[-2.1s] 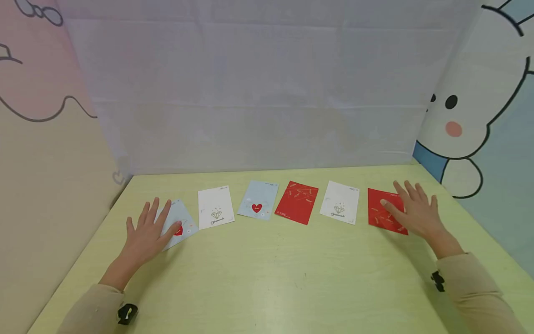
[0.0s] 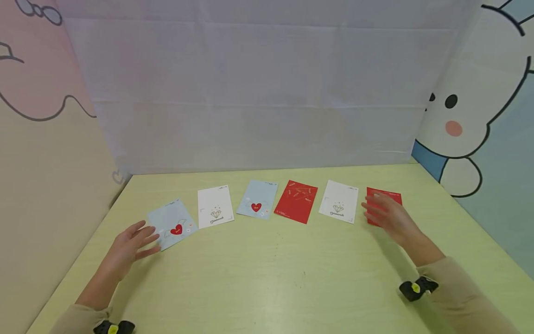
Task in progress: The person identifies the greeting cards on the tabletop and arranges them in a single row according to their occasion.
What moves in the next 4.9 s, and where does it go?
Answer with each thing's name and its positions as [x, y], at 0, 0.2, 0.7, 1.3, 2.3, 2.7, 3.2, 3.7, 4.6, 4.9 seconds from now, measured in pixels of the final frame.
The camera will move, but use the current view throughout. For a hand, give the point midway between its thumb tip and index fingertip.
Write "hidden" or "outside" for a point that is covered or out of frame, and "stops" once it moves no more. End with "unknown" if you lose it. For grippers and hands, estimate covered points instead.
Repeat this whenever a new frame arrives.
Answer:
left hand: [146, 224] [146, 225] [148, 228] [148, 232] [148, 231] [148, 231] [150, 229] [150, 229] [154, 228] [157, 231]
right hand: [370, 194] [357, 194] [320, 201] [270, 210] [202, 214] [192, 218] [190, 220] [190, 223] [196, 224] [197, 227]

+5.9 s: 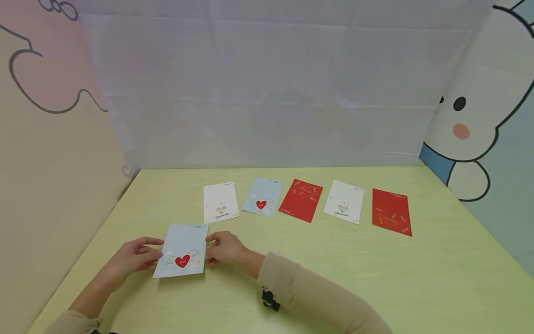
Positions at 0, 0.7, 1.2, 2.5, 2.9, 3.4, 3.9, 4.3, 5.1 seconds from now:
light blue card with red heart: [183, 250] [173, 254] stops
left hand: [162, 248] [153, 256] [150, 256] [150, 252] [152, 240] [174, 230] [201, 227] [218, 224] [237, 204]
right hand: [202, 249] [194, 255] [188, 256] [198, 240] [217, 226] [241, 215] [262, 210] [273, 205] [280, 195]

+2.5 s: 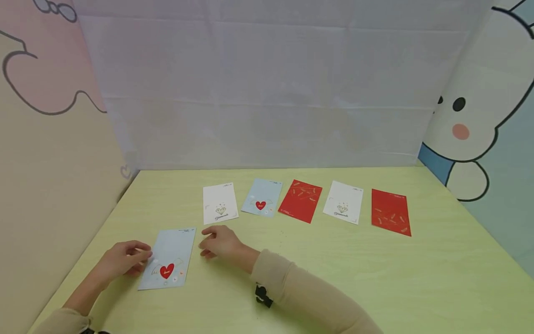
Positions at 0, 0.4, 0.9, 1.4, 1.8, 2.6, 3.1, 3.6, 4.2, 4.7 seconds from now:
left hand: [150, 254] [151, 241] [173, 231] [201, 228] [217, 225] [236, 205] [241, 199] [246, 196] stops
right hand: [198, 241] [216, 227] [240, 216] [261, 210] [272, 206] [280, 196] stops

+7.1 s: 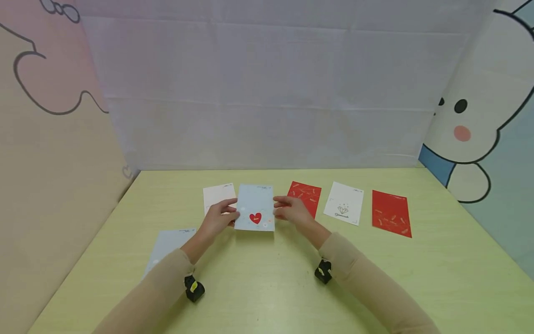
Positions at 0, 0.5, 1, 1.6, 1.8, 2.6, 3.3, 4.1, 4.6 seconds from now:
light blue card with red heart: [255, 208] [246, 218] [236, 229] [224, 242] [219, 246] [212, 253] stops
left hand: [237, 207] [227, 218] [216, 228] [203, 243] [199, 247] [194, 255] stops
right hand: [272, 205] [265, 214] [256, 224] [243, 236] [238, 239] [231, 247] [228, 245] stops

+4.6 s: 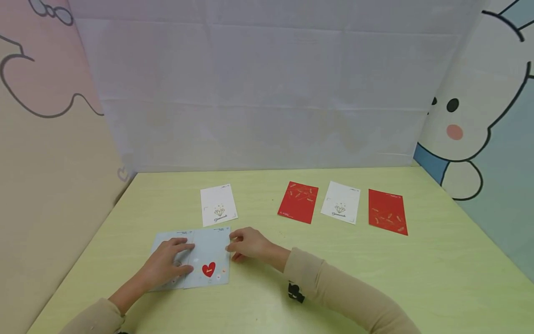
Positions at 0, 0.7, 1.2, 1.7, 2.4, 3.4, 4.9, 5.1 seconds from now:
left hand: [191, 258] [209, 244] [230, 235] [248, 225] [266, 212] [281, 202] stops
right hand: [226, 244] [252, 229] [276, 220] [297, 211] [314, 200] [316, 199] [310, 201] [309, 200]

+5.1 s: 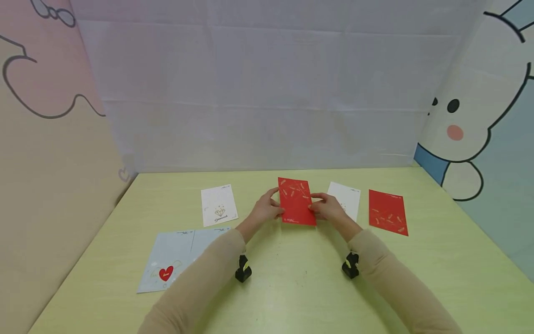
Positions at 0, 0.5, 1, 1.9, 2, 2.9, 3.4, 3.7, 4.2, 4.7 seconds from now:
red card with gold pattern: [296, 201] [292, 206] [285, 215] [275, 239] [274, 241] [267, 252] [264, 253] stops
left hand: [281, 199] [275, 204] [266, 214] [256, 236] [256, 238] [249, 257] [246, 258] [245, 258] [245, 255] [247, 252]
right hand: [309, 201] [307, 205] [301, 212] [291, 233] [291, 234] [283, 244] stops

